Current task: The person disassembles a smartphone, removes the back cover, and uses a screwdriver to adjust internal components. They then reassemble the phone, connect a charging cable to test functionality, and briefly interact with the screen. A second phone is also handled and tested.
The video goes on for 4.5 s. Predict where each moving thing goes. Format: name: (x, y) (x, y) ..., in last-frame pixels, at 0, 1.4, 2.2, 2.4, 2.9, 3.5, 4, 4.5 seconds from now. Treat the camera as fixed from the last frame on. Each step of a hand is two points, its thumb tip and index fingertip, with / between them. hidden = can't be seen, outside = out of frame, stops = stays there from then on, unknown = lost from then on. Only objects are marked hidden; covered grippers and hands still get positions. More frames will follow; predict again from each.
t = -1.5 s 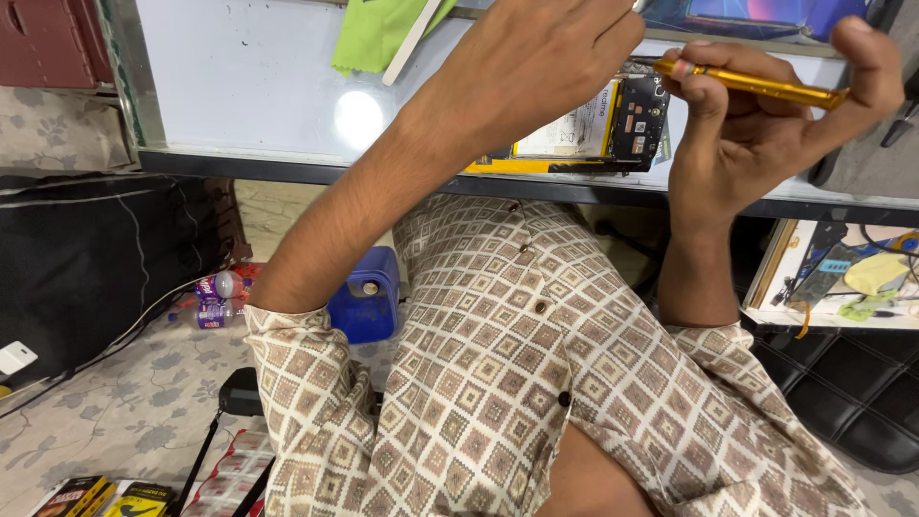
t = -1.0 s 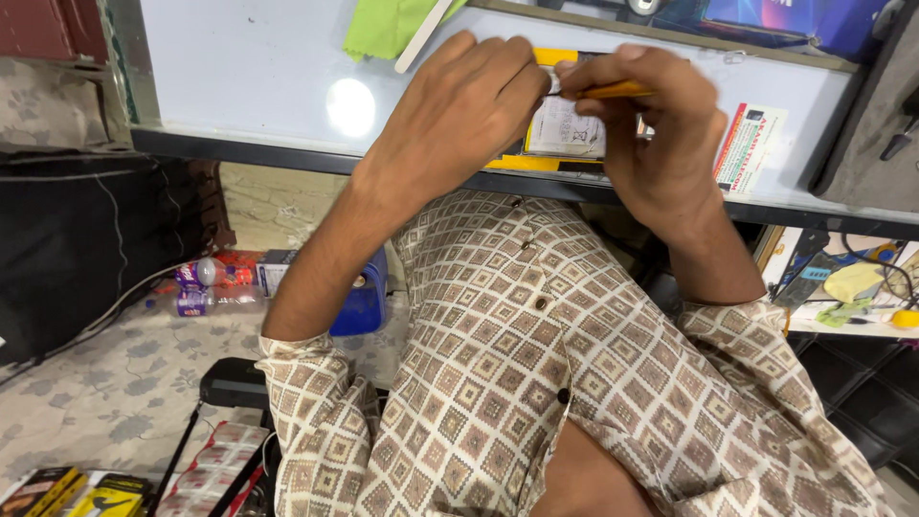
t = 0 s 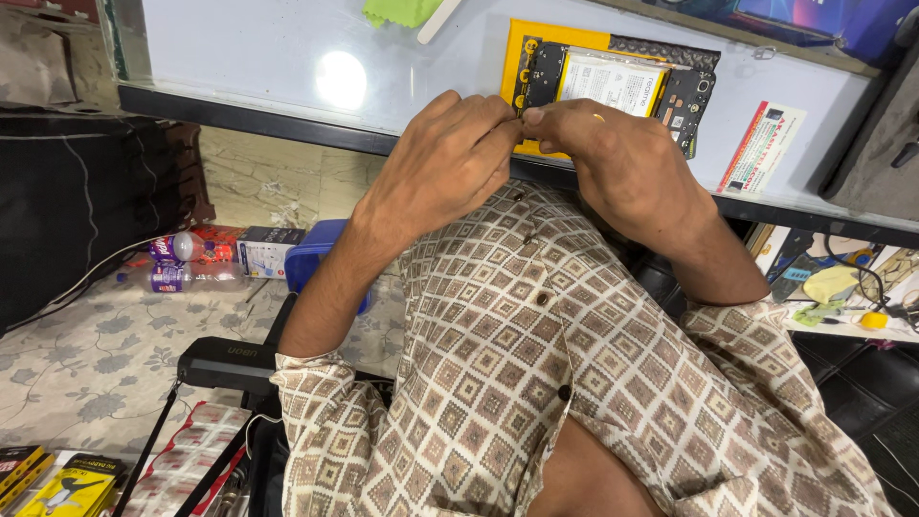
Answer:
gold precision screwdriver: (566, 122) (548, 142) (519, 210) (512, 227) hidden hidden hidden hidden
left hand: (504, 150)/(509, 134) (519, 169)/(520, 53) (517, 174)/(515, 48) (531, 165)/(514, 44) (528, 163)/(514, 40) (533, 167)/(523, 41) (516, 159)/(527, 37) (532, 153)/(518, 38)
right hand: (572, 128)/(554, 113) (522, 163)/(545, 120) (526, 187)/(545, 186) (512, 161)/(537, 143) (523, 179)/(515, 165) (518, 163)/(544, 152) (540, 188)/(533, 169) (560, 162)/(558, 144)

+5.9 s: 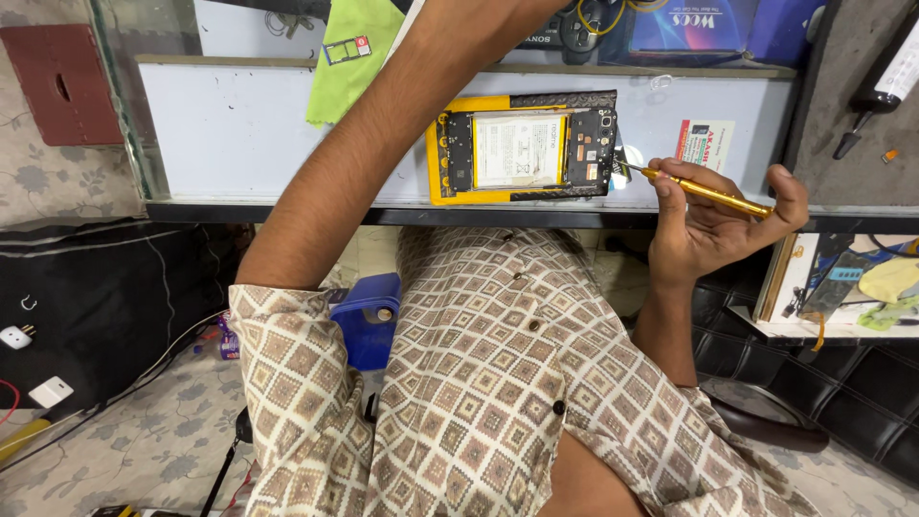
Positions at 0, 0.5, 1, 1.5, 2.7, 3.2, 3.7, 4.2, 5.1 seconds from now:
gold precision screwdriver: (699, 190) (693, 193) (692, 187) (666, 215) (617, 205) (540, 181) (499, 145) (483, 167) (481, 190)
right hand: (669, 170)/(761, 177) (661, 173)/(754, 178) (660, 166)/(769, 170) (628, 205)/(762, 206) (582, 197)/(682, 172) (532, 179)/(558, 176) (504, 148)/(488, 135) (504, 177)/(469, 163) (495, 203)/(510, 178)

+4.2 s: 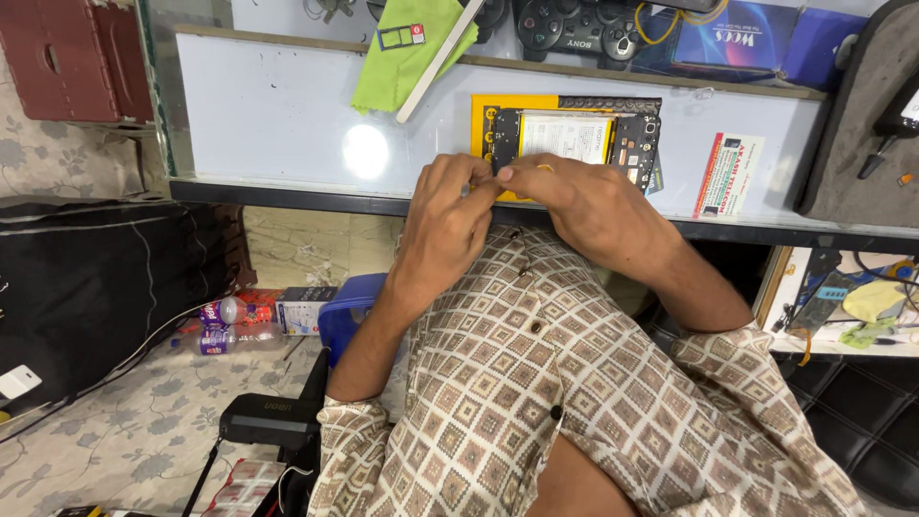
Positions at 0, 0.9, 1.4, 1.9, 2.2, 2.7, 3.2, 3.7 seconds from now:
gold precision screwdriver: (526, 171) (519, 194) (515, 205) (514, 208) (514, 209) (513, 212) (526, 203) hidden
left hand: (483, 209)/(500, 185) (511, 207)/(501, 106) (511, 212)/(507, 106) (504, 204)/(507, 105) (508, 213)/(503, 112) (502, 216)/(499, 121) (502, 217)/(505, 120) (510, 215)/(507, 118)
right hand: (543, 182)/(515, 166) (532, 208)/(552, 185) (525, 216)/(542, 197) (525, 227)/(529, 215) (523, 230)/(535, 221) (515, 226)/(532, 211) (517, 222)/(537, 204) (522, 231)/(534, 225)

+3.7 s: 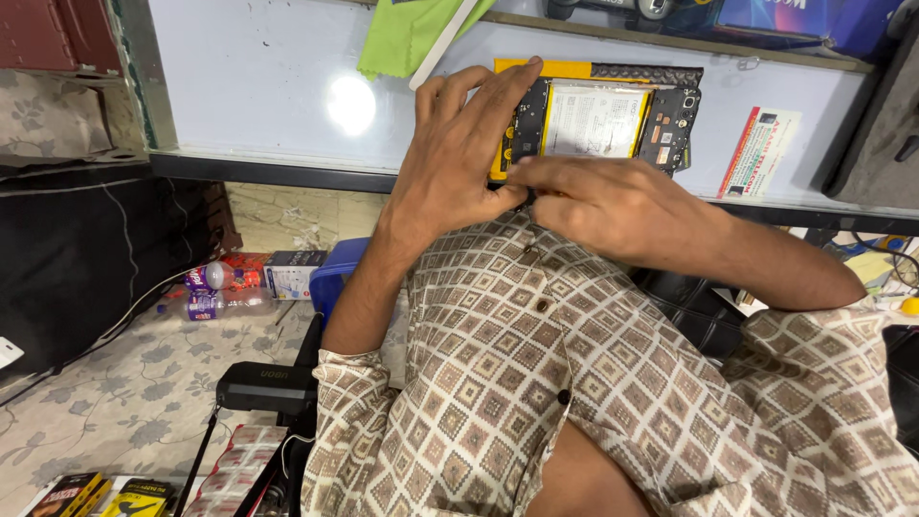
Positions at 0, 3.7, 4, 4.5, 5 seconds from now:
gold precision screwdriver: hidden (767, 180) (767, 188) (722, 205) (701, 216)
left hand: (528, 176)/(530, 62) (581, 1)/(565, 11) (568, 101)/(578, 88) (557, 146)/(568, 143) (561, 157)/(553, 152)
right hand: (545, 196)/(558, 190) (717, 160)/(853, 172) (718, 169)/(905, 200) (673, 194)/(846, 237) (681, 228)/(744, 182)

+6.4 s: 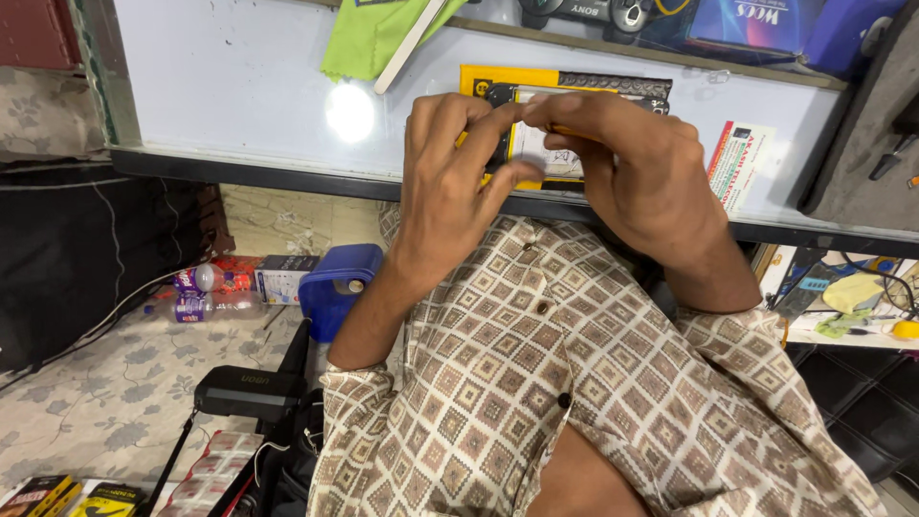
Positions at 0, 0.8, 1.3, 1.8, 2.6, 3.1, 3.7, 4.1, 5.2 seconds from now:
left hand: (534, 166)/(518, 106) (521, 183)/(476, 104) (520, 188)/(461, 86) (519, 181)/(465, 81) (521, 178)/(469, 82) (517, 177)/(468, 87) (506, 176)/(456, 82) (511, 175)/(446, 79) (509, 172)/(445, 82)
right hand: (577, 122)/(552, 103) (496, 111)/(490, 97) (479, 123)/(508, 82) (494, 126)/(506, 99) (484, 118)/(511, 81) (489, 123)/(501, 99) (476, 152)/(499, 135) (473, 156)/(477, 132) (471, 177)/(465, 113)

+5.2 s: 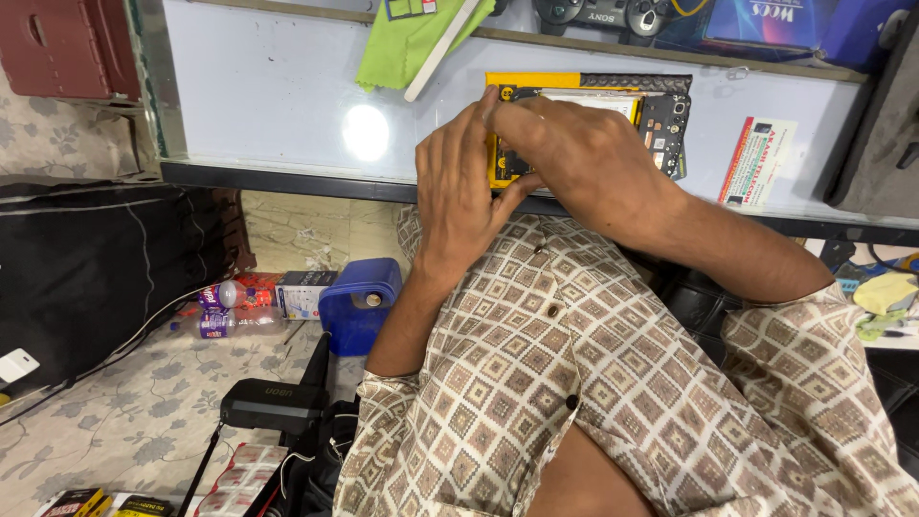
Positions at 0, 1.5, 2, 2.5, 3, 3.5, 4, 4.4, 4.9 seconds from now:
gold precision screwdriver: hidden (813, 106) (822, 104) (827, 101) (785, 105) stops
black phone back cover: hidden hidden hidden (669, 91) (646, 93) (640, 101) (659, 102) (635, 120) (613, 124)
right hand: (508, 181)/(507, 119) (745, 120)/(817, 89) (784, 126)/(847, 95) (765, 113)/(783, 42) (721, 107)/(769, 35) (703, 122)/(785, 51) (704, 141)/(826, 70) (678, 166)/(785, 108) (646, 179)/(753, 145)

